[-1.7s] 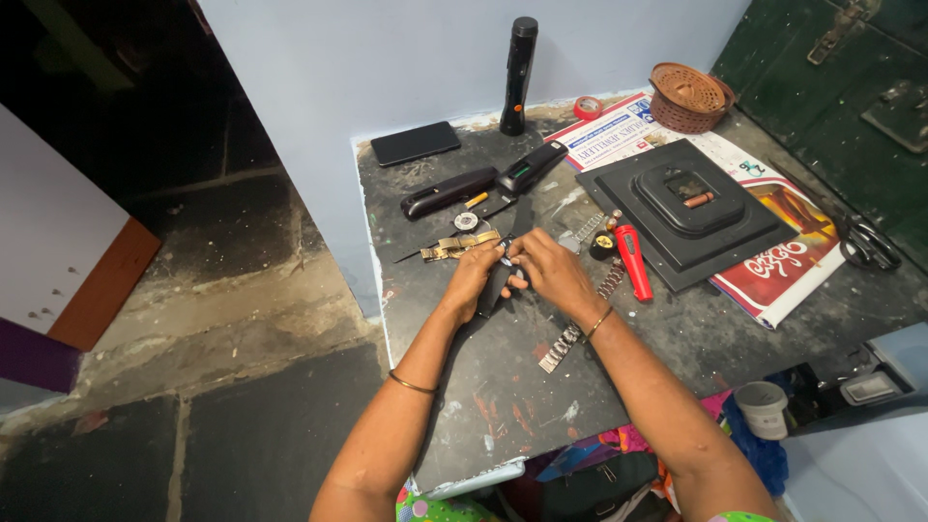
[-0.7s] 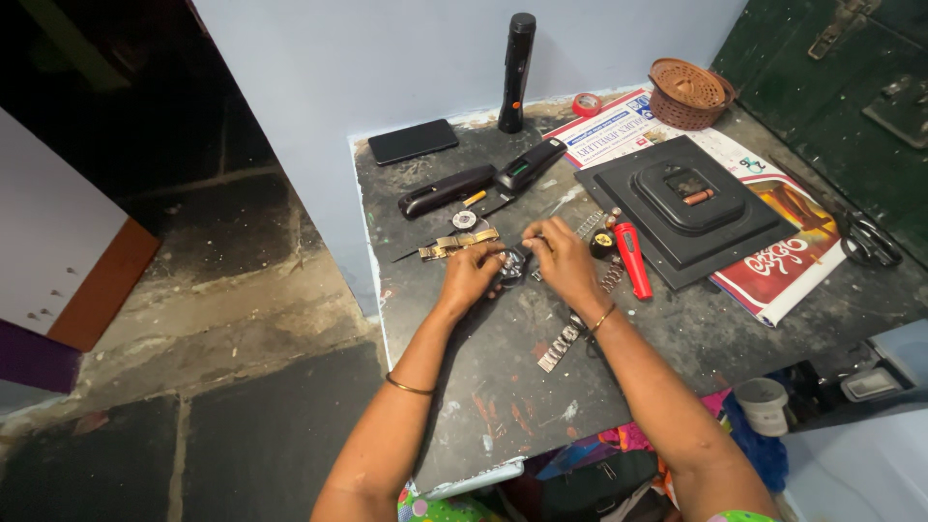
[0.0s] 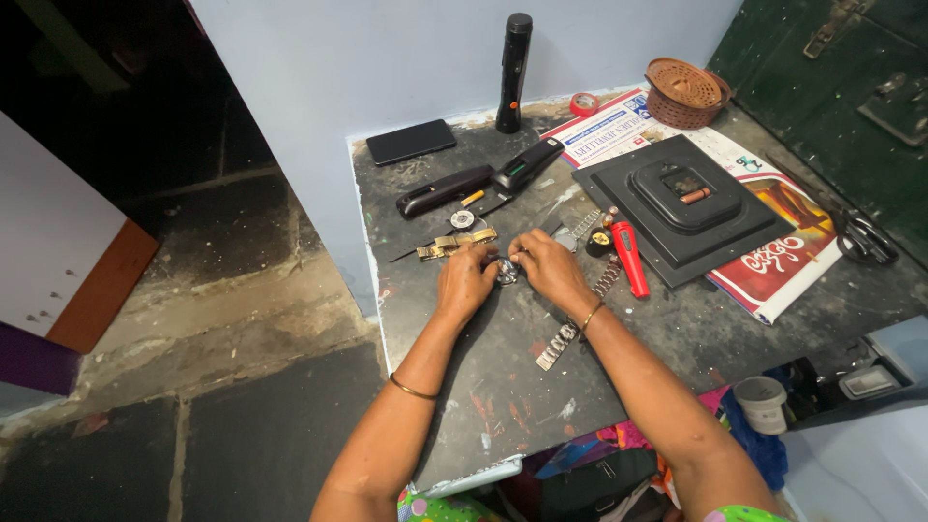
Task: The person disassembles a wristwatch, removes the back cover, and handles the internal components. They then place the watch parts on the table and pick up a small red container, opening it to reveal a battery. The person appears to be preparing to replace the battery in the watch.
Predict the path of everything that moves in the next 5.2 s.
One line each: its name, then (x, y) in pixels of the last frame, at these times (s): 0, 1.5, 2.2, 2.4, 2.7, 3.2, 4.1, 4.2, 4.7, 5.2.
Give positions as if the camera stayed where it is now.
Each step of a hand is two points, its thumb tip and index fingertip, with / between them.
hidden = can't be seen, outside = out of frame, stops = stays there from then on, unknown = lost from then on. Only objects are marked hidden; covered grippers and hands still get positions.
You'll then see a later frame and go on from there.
right hand: (513, 257)/(516, 252) (510, 254)/(513, 249) (509, 259)/(511, 256) (509, 259)/(510, 255) (508, 261)/(511, 258) (542, 231)/(535, 224) (544, 228)/(547, 225) (553, 221)/(556, 215) (524, 246)/(530, 240) (566, 222)/(568, 218)

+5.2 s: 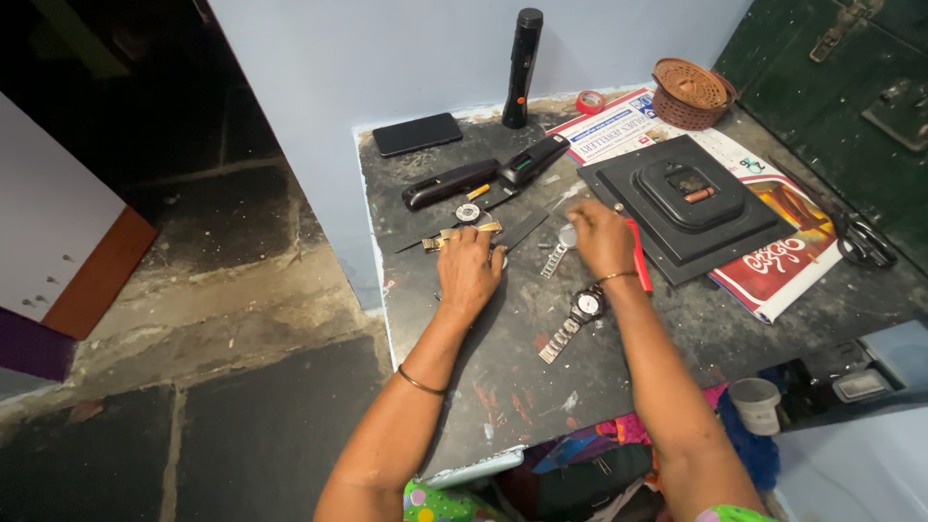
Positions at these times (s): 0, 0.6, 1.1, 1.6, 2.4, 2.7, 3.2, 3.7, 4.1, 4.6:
small silver metal-band wristwatch: (568, 236) (562, 245) (562, 239) (558, 236) (558, 226) (558, 217) (528, 224) (501, 231) (491, 233) (490, 238)
small thin screwdriver: hidden hidden hidden (541, 245) (541, 245) (541, 245) hidden hidden hidden (519, 251)
left hand: (502, 249)/(490, 234) (503, 251)/(492, 237) (503, 253)/(492, 242) (503, 254)/(494, 238) (513, 253)/(507, 243) (531, 263)/(528, 233) (524, 252)/(517, 210) (506, 239)/(498, 210) (498, 240)/(496, 220) (490, 240)/(494, 225)
right hand: (572, 216)/(574, 213) (558, 239)/(570, 241) (559, 241)/(568, 231) (553, 239)/(570, 225) (556, 229)/(566, 212) (558, 220)/(577, 201) (532, 230)/(545, 205) (517, 242)/(515, 227) (512, 248)/(508, 231) (509, 250)/(507, 234)

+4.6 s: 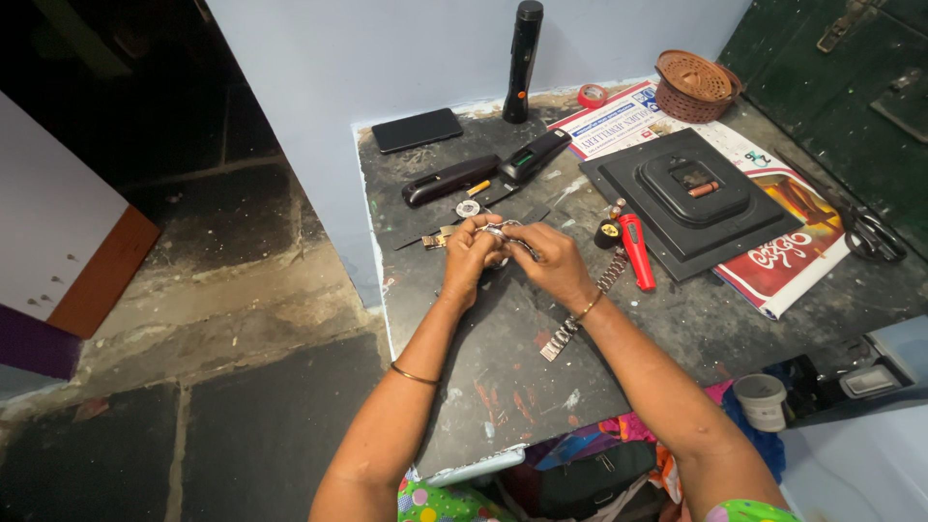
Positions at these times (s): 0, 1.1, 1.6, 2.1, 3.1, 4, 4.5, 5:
small silver metal-band wristwatch: (493, 232) (495, 234) (498, 234) (506, 232) (528, 218) (518, 228) (515, 230) (520, 248)
small thin screwdriver: (522, 246) (517, 247) (532, 250) (542, 241) hidden hidden hidden hidden
left hand: (493, 235)/(497, 220) (497, 234)/(505, 221) (495, 239)/(505, 217) (501, 244)/(510, 216) (512, 251)/(516, 228) (505, 239)/(500, 241) (514, 243)/(490, 211) (526, 261)/(496, 205)
right hand: (512, 245)/(509, 229) (514, 248)/(507, 236) (516, 248)/(509, 233) (521, 238)/(518, 224) (539, 221)/(541, 204) (528, 232)/(521, 215) (524, 239)/(517, 220) (526, 247)/(517, 242)

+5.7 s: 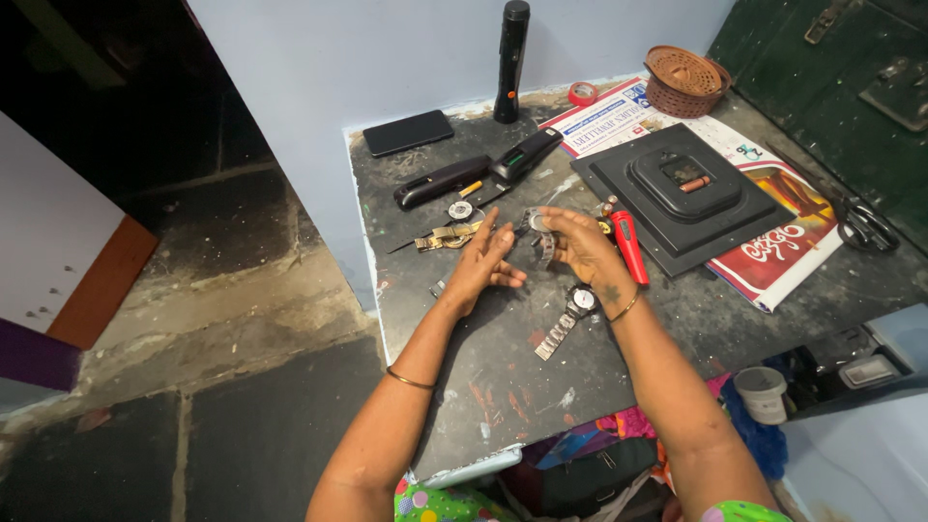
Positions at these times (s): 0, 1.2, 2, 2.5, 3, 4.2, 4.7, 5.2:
small silver metal-band wristwatch: (539, 225) (549, 239) stops
left hand: (508, 237)/(492, 211) (505, 233)/(498, 217) (508, 235)/(499, 218) (509, 238)/(502, 218) (532, 257)/(527, 227) (532, 258)/(534, 233) stops
right hand: (547, 219)/(538, 212) (554, 234)/(556, 228) (558, 234)/(561, 224) (562, 220)/(566, 220) (694, 183)/(723, 169) (769, 210)/(768, 207) (745, 200)/(744, 191) (752, 203)/(763, 197)

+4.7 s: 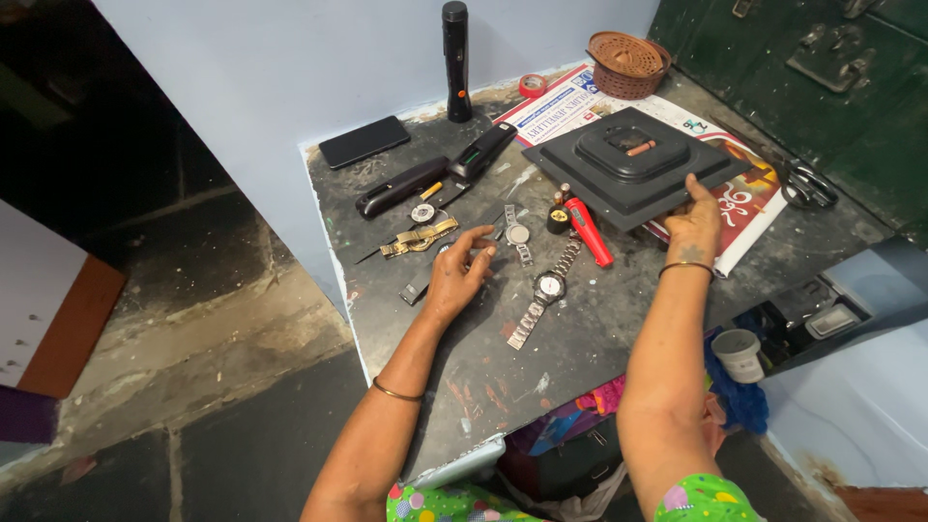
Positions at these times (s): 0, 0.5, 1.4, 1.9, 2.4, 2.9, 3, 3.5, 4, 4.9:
square black wall clock: (631, 157) (638, 159) (559, 171) (437, 410) (419, 440) (415, 444) (415, 445) (419, 443) stops
copper-coloured AA battery: (639, 148) (645, 150) (595, 172) (451, 405) (438, 432) (396, 468) (397, 466) (402, 459) stops
left hand: (490, 251)/(490, 229) (489, 250)/(488, 228) (335, 294)/(356, 277) (320, 434)/(360, 422) (307, 490)/(337, 479) (316, 489)/(347, 475) (317, 490)/(349, 472) (324, 484)/(354, 465) stops
right hand: (690, 174)/(689, 166) (698, 176)/(707, 169) (654, 192)/(640, 178) (528, 355)/(514, 328) (499, 382)/(506, 338) (434, 438)/(415, 425) (432, 436)/(414, 420) (420, 432)/(414, 415) (408, 431)/(412, 422) (421, 421)/(413, 416)

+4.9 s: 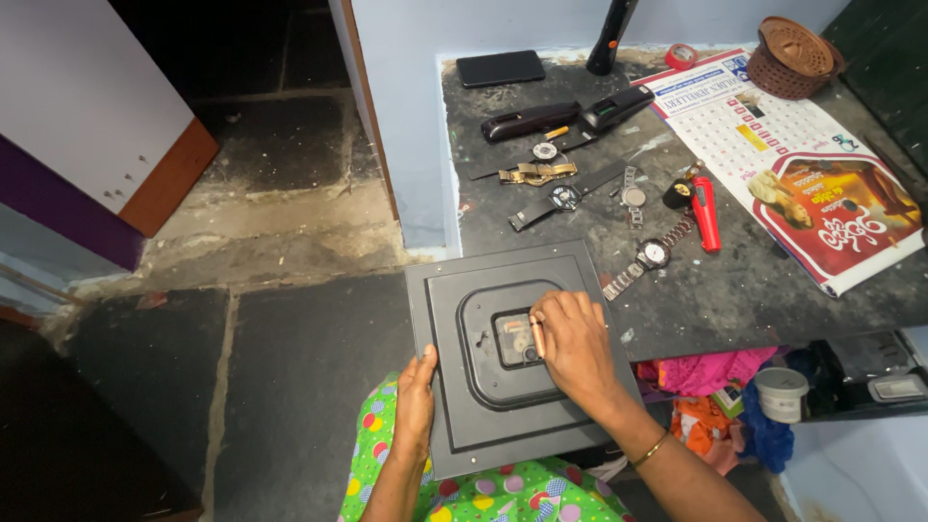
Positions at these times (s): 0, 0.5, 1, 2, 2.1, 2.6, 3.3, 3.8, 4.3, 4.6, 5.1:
square black wall clock: (519, 351) (518, 350) (517, 349) (517, 347) (518, 346) (515, 348) (525, 340) (567, 293) (681, 233) (824, 182) (842, 177)
copper-coloured AA battery: (538, 336) (537, 335) (537, 334) (540, 319) (540, 318) (553, 315) (678, 299) hidden hidden hidden hidden
left hand: (429, 348)/(451, 349) (429, 347)/(450, 347) (428, 347)/(449, 347) (428, 345)/(449, 344) (429, 345)/(450, 344) (428, 344)/(447, 344) (425, 333)/(446, 332) (467, 273)/(485, 281) (507, 255)/(536, 265) (540, 294)/(551, 298) (551, 306)/(556, 311)
right hand: (541, 322)/(536, 314) (544, 320)/(538, 317) (540, 322)/(530, 310) (531, 330)/(543, 302) (532, 329)/(545, 299) (551, 316)/(554, 297) (696, 279)/(684, 266) (680, 307)/(639, 312) (798, 288)/(752, 272) (912, 253)/(881, 228) (903, 221)/(885, 211)

